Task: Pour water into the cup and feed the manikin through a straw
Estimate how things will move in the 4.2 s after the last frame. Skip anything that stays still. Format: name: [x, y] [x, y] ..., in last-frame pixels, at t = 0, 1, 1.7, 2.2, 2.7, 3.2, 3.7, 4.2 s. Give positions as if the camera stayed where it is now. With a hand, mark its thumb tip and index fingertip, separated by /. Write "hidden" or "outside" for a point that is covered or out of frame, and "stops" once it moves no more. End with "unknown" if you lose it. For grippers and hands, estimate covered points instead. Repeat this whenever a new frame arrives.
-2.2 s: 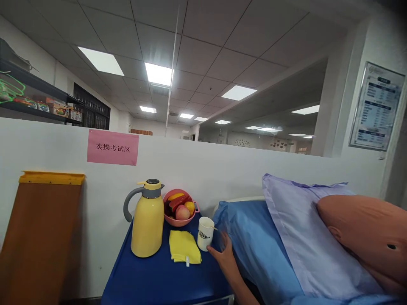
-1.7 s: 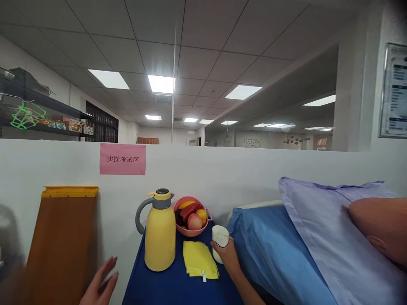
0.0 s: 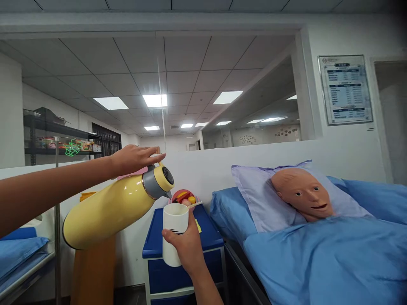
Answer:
yellow thermos jug: [114, 208] [84, 226] [113, 224] [117, 222] [125, 211] [126, 210] [128, 209] [137, 216]
white cup with straw: [175, 235] [153, 259] [155, 269] [160, 273] [168, 266] [169, 263] [171, 263] [174, 270]
left hand: [144, 160]/[163, 156] [138, 175]/[155, 182] [156, 196]/[168, 206] [164, 194]/[174, 204] [173, 189]/[181, 199] [172, 188]/[181, 200] [174, 187]/[183, 199] [177, 196]/[190, 212]
right hand: [165, 231]/[173, 213] [142, 259]/[153, 235] [146, 274]/[156, 245] [148, 268]/[160, 246] [157, 259]/[167, 236] [158, 259]/[168, 236] [160, 256]/[170, 236] [164, 259]/[174, 240]

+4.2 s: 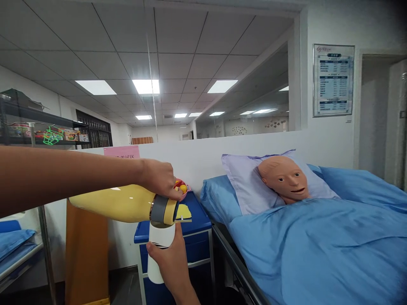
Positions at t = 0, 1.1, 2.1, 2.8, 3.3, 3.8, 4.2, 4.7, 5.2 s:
yellow thermos jug: [123, 203] [109, 205] [113, 203] [114, 202] [111, 204] [110, 205] [110, 206] [111, 205] [117, 203]
white cup with straw: [161, 252] [155, 251] [161, 249] [163, 249] [163, 248] [164, 249] [165, 249] [166, 249] [171, 247]
left hand: [165, 183]/[178, 198] [159, 182]/[171, 194] [165, 179]/[175, 185] [169, 179]/[178, 187] [166, 176]/[176, 182] [167, 177]/[175, 186] [168, 178]/[176, 186] [169, 177]/[179, 185] [173, 176]/[185, 184]
right hand: [150, 243]/[161, 225] [143, 244]/[155, 226] [148, 240]/[161, 224] [150, 239]/[163, 221] [151, 241]/[162, 222] [153, 242]/[163, 223] [152, 241]/[164, 222] [153, 240]/[166, 219] [159, 239]/[170, 219]

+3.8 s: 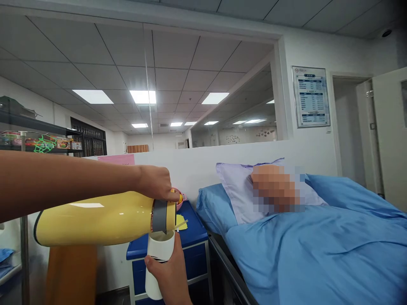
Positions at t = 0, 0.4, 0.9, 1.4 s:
left hand: [163, 188]/[170, 197] [164, 189]/[172, 197] [165, 188]/[174, 195] [169, 187]/[181, 195]
right hand: [148, 258]/[159, 236] [147, 257]/[160, 236] [148, 255]/[161, 232] [154, 254]/[166, 231]

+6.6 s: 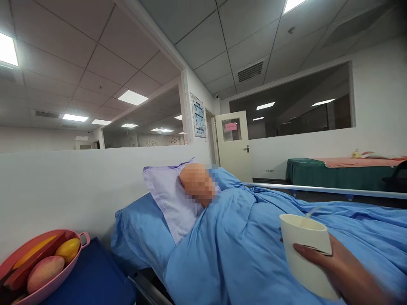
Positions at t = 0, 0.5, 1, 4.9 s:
white cup with straw: [310, 256] [243, 220] [224, 211] [231, 213]
right hand: [293, 237]/[295, 228] [234, 213]/[234, 209] [219, 209]/[217, 204] [228, 211]/[220, 208]

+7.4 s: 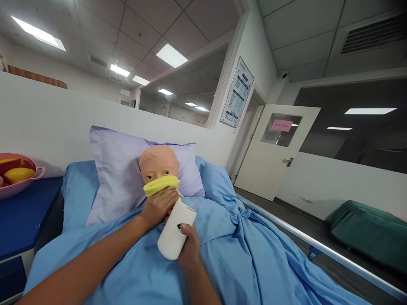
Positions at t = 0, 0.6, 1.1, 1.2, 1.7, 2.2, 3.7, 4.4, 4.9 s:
white cup with straw: [176, 230] [173, 234] [172, 234] [172, 232] [170, 234] [169, 239] [172, 237] stops
yellow cloth: [162, 187] [163, 188] [159, 189] [158, 194] [155, 182] [159, 192] [150, 201] [156, 191] [153, 191]
left hand: [173, 202]/[180, 196] [165, 196]/[177, 187] [168, 205]/[174, 200] [166, 209]/[171, 205] [158, 190]/[169, 180] [167, 207]/[174, 198] [156, 215]/[165, 208] [161, 209]/[170, 201] [150, 202]/[153, 183]
right hand: [181, 226]/[177, 209] [173, 232]/[172, 215] [173, 235]/[171, 219] [172, 235]/[170, 220] [169, 242]/[169, 221] [170, 239]/[168, 220] [175, 235]/[172, 219] stops

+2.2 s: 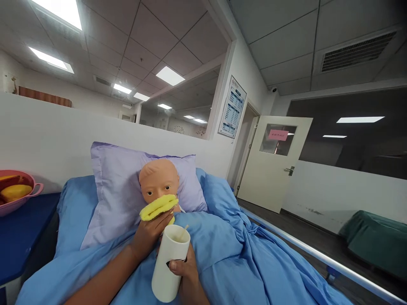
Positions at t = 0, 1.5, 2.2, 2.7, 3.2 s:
yellow cloth: [160, 208] [150, 219] [156, 207] [153, 208] [158, 204]
left hand: [168, 225]/[175, 215] [156, 235]/[166, 226] [162, 227]/[171, 217] [150, 220]/[153, 199] [168, 223]/[177, 212]
right hand: [171, 263]/[169, 239] [177, 258]/[174, 238] [176, 257]/[171, 239] [176, 260]/[174, 239] [178, 256]/[174, 240]

